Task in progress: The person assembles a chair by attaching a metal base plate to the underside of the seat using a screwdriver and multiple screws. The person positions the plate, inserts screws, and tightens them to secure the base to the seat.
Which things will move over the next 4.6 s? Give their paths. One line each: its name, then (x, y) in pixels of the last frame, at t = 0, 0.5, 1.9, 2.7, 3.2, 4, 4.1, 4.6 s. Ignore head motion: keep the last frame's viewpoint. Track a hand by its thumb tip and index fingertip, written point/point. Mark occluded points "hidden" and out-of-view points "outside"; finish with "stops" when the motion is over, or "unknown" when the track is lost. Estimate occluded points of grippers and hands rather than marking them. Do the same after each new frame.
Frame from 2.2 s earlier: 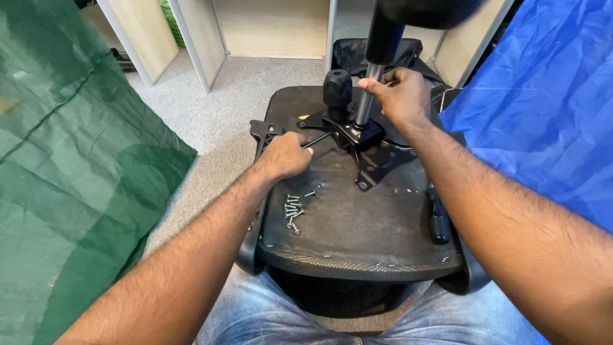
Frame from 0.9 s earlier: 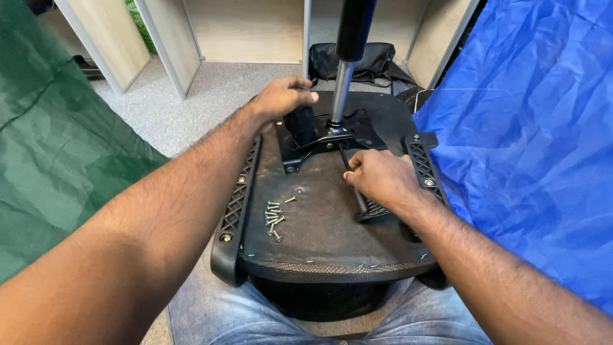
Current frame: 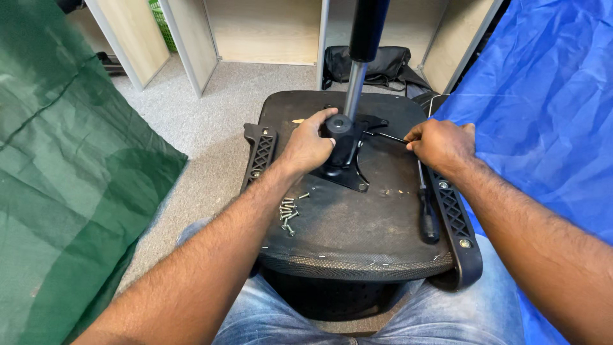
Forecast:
black metal chair base plate with gas cylinder and lever: (343, 142) (354, 153) stops
left hand: (331, 143)/(335, 110) (361, 146)/(355, 111) (328, 196)/(310, 156) (320, 194)/(308, 173) stops
right hand: (409, 148)/(409, 142) (376, 160)/(378, 137) (334, 167)/(362, 149) (376, 197)/(389, 180) stops

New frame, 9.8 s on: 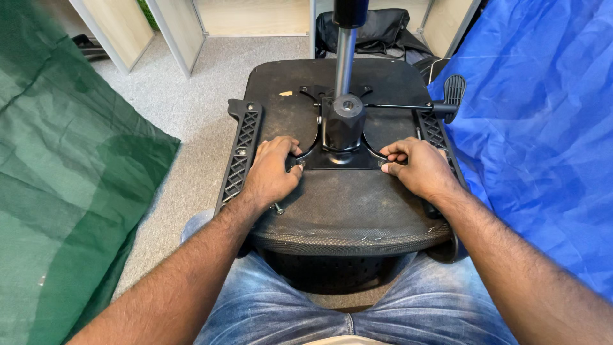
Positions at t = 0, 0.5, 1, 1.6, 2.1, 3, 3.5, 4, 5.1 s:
black-handled screwdriver: (429, 208) (429, 208) (429, 208) (429, 208) (429, 208) (442, 93) (461, 74) (439, 92) (422, 101)
small silver screw: hidden hidden hidden hidden (289, 171) (358, 157) (384, 158) stops
left hand: (300, 167)/(296, 153) (300, 167)/(296, 155) (298, 167)/(294, 153) (295, 169)/(291, 154) (273, 151)/(275, 147) (355, 162)/(359, 155) (385, 161)/(379, 157) stops
right hand: (383, 171)/(383, 153) (383, 171)/(384, 153) (385, 171)/(383, 153) (382, 171)/(381, 153) (414, 173)/(429, 147) (459, 89)/(488, 69) (474, 66)/(519, 22) (439, 85)/(466, 41) (424, 93)/(443, 51)

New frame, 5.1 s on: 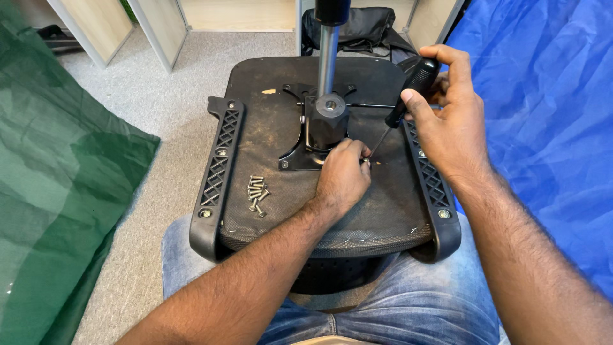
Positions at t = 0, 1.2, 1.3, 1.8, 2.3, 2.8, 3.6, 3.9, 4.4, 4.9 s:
black-handled screwdriver: (403, 105) (393, 107) (391, 107) (388, 115) (383, 109) (381, 115) (380, 114) (379, 108) (373, 112) (373, 114)
left hand: (366, 165)/(364, 155) (356, 165)/(362, 150) (358, 156)/(363, 142) (397, 115)/(381, 86) (384, 99)/(388, 85) (395, 120)/(377, 90) (390, 114)/(380, 73) (381, 105)/(383, 68) (390, 115)/(384, 69) (392, 119)/(390, 66)
right hand: (407, 95)/(426, 52) (403, 93)/(413, 53) (398, 94)/(413, 56) (394, 83)/(413, 61) (396, 87)/(398, 51) (385, 85)/(402, 60) (387, 89)/(400, 62) (400, 91)/(398, 56) (382, 91)/(398, 63) (390, 99)/(404, 67)

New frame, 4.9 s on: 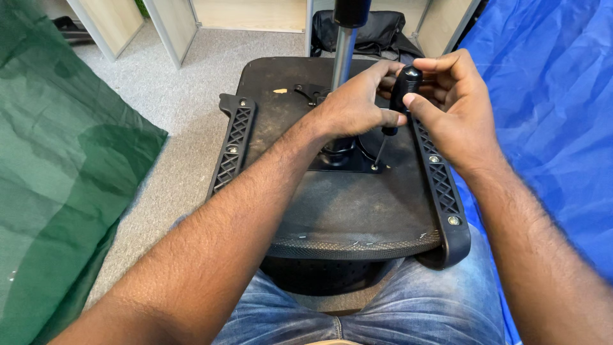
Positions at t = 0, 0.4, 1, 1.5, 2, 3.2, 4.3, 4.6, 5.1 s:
left hand: (407, 121)/(406, 68) (407, 119)/(401, 68) (409, 118)/(402, 71) (403, 109)/(404, 91) (411, 123)/(395, 94) (405, 119)/(402, 71) (401, 120)/(402, 77) (411, 131)/(392, 102) (399, 119)/(401, 94)
right hand: (407, 101)/(422, 69) (404, 93)/(432, 67) (406, 98)/(429, 67) (415, 95)/(425, 66) (396, 97)/(429, 76) (411, 93)/(425, 68) (411, 97)/(424, 68) (399, 96)/(432, 79) (409, 98)/(420, 68)

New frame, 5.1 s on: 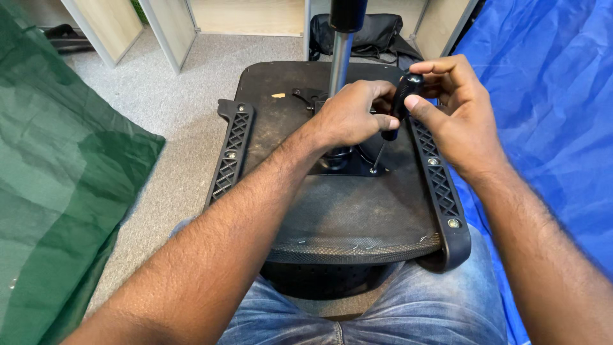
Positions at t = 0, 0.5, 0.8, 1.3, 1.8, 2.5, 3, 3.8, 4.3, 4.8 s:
black-handled screwdriver: (396, 119) (411, 114) (405, 109) (408, 109) (404, 118) stops
left hand: (398, 122)/(400, 97) (423, 135)/(403, 99) (411, 121)/(398, 99) (415, 123)/(401, 88) (409, 111)/(410, 97) (420, 122)/(402, 91) (402, 107)/(409, 90) (412, 121)/(413, 75) (401, 110)/(406, 75) (406, 116)/(411, 71)
right hand: (407, 101)/(418, 71) (409, 96)/(439, 83) (406, 110)/(422, 80) (402, 99)/(432, 83) (411, 92)/(430, 67) (414, 91)/(435, 74) (418, 94)/(418, 71) (401, 95)/(427, 78) (416, 103)/(410, 70) (394, 93)/(424, 75)

